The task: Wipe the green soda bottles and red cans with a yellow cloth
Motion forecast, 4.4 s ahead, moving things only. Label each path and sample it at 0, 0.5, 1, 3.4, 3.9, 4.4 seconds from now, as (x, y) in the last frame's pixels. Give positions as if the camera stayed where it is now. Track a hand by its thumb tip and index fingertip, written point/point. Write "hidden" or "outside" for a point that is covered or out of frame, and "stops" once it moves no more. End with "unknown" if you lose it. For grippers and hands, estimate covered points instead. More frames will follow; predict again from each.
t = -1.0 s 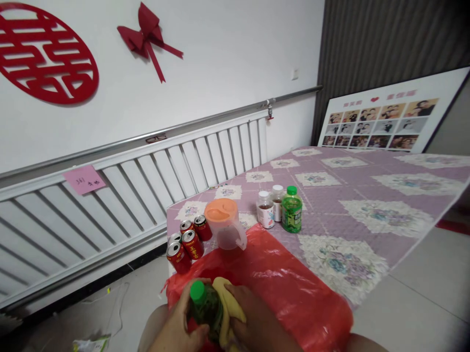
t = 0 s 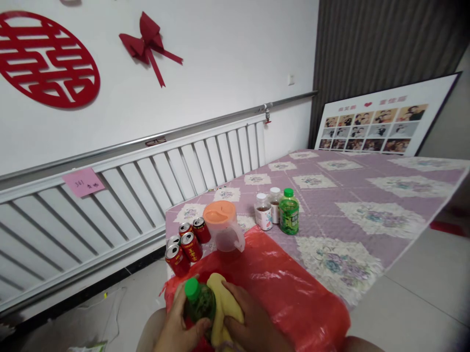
green soda bottle: (201, 303) (199, 299) (208, 315) (176, 290) (168, 285) hidden
left hand: (207, 316)/(196, 283) (202, 309)/(189, 279) (212, 332)/(205, 288) (163, 290)/(152, 275) (160, 286)/(146, 276) unknown

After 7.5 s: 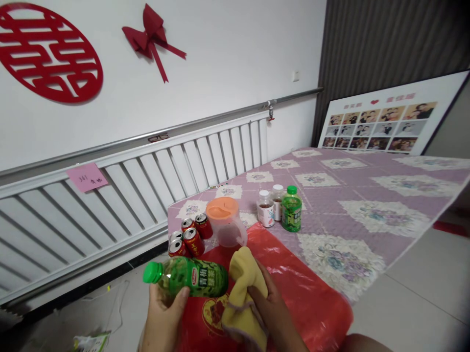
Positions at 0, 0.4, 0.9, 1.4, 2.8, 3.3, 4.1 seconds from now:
green soda bottle: hidden (199, 288) (199, 295) (199, 295) (184, 309) (187, 320) (180, 320)
yellow cloth: (244, 295) (224, 303) (225, 302) (231, 301) (210, 318) (221, 320) (218, 323)
right hand: (248, 281)/(249, 255) (228, 318)/(226, 279) (233, 319)/(226, 279) (236, 304)/(228, 273) (227, 341)/(210, 291) (236, 323)/(218, 290) (234, 324)/(220, 289)

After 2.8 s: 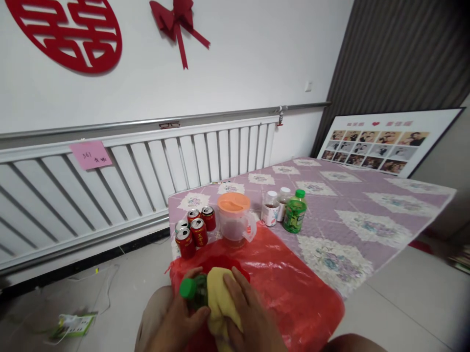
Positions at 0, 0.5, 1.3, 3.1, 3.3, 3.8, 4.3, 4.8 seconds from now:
green soda bottle: (198, 292) (201, 303) (195, 302) (196, 305) (197, 306) (193, 304) (188, 308) (195, 306)
yellow cloth: (222, 302) (230, 306) (228, 308) (231, 315) (229, 315) (219, 312) (207, 315) (228, 317)
left hand: (209, 305)/(203, 272) (200, 320)/(198, 284) (194, 312)/(190, 277) (192, 310)/(187, 282) (195, 315)/(187, 282) (196, 320)/(190, 282) (195, 325)/(190, 285) (188, 325)/(187, 281)
right hand: (238, 324)/(222, 278) (246, 308)/(227, 278) (245, 309)/(229, 278) (249, 315)/(233, 286) (248, 317)/(230, 285) (237, 324)/(219, 286) (226, 332)/(205, 285) (245, 320)/(229, 291)

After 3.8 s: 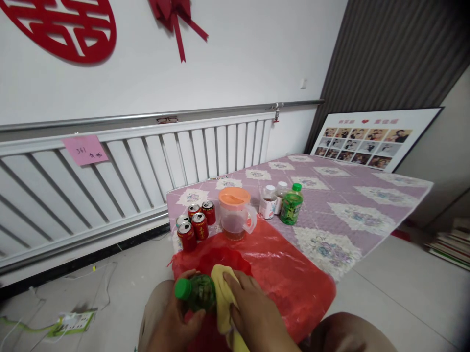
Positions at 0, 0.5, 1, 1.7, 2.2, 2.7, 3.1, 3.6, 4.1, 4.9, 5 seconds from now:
green soda bottle: (200, 292) (195, 296) (202, 294) (193, 299) (201, 300) (201, 305) (200, 305) (200, 299) (200, 297) (188, 309) (190, 309)
yellow cloth: (225, 298) (215, 300) (232, 303) (214, 304) (229, 304) (229, 303) (222, 306) (232, 304) (232, 305) (208, 310) (211, 309)
left hand: (204, 306)/(196, 272) (203, 311)/(196, 275) (198, 311)/(193, 272) (202, 314)/(195, 275) (199, 317)/(194, 277) (204, 327)/(204, 282) (205, 324)/(201, 281) (199, 318)/(195, 277) (196, 306)/(190, 274) (208, 324)/(201, 284) (207, 325)/(201, 284)
right hand: (243, 308)/(224, 275) (233, 314)/(211, 274) (249, 305)/(232, 279) (235, 320)/(213, 280) (249, 315)/(228, 281) (247, 311)/(226, 283) (241, 318)/(220, 281) (248, 309)/(233, 279) (249, 310)/(233, 280) (230, 324)/(206, 286) (231, 320)/(208, 285)

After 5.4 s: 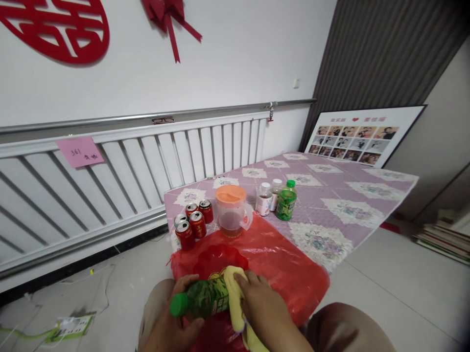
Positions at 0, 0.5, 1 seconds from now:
green soda bottle: (204, 297) (199, 299) (189, 310)
yellow cloth: (236, 298) (225, 297) (208, 304)
right hand: (252, 298)/(234, 276) (243, 305)/(223, 277) (231, 316)/(206, 286)

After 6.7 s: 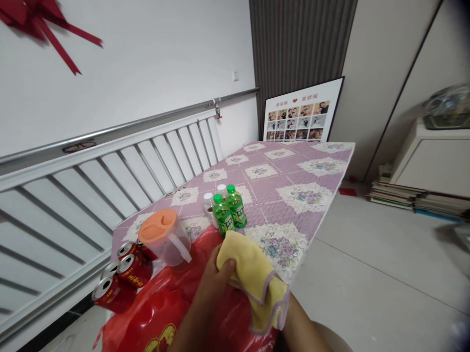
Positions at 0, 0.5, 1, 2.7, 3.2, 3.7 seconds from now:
yellow cloth: (253, 277) (228, 270) (230, 279) (240, 297) (235, 288) (223, 284)
left hand: (234, 256)/(231, 248) (210, 255)/(206, 249) (212, 265)/(204, 253) (212, 338)/(208, 295) unknown

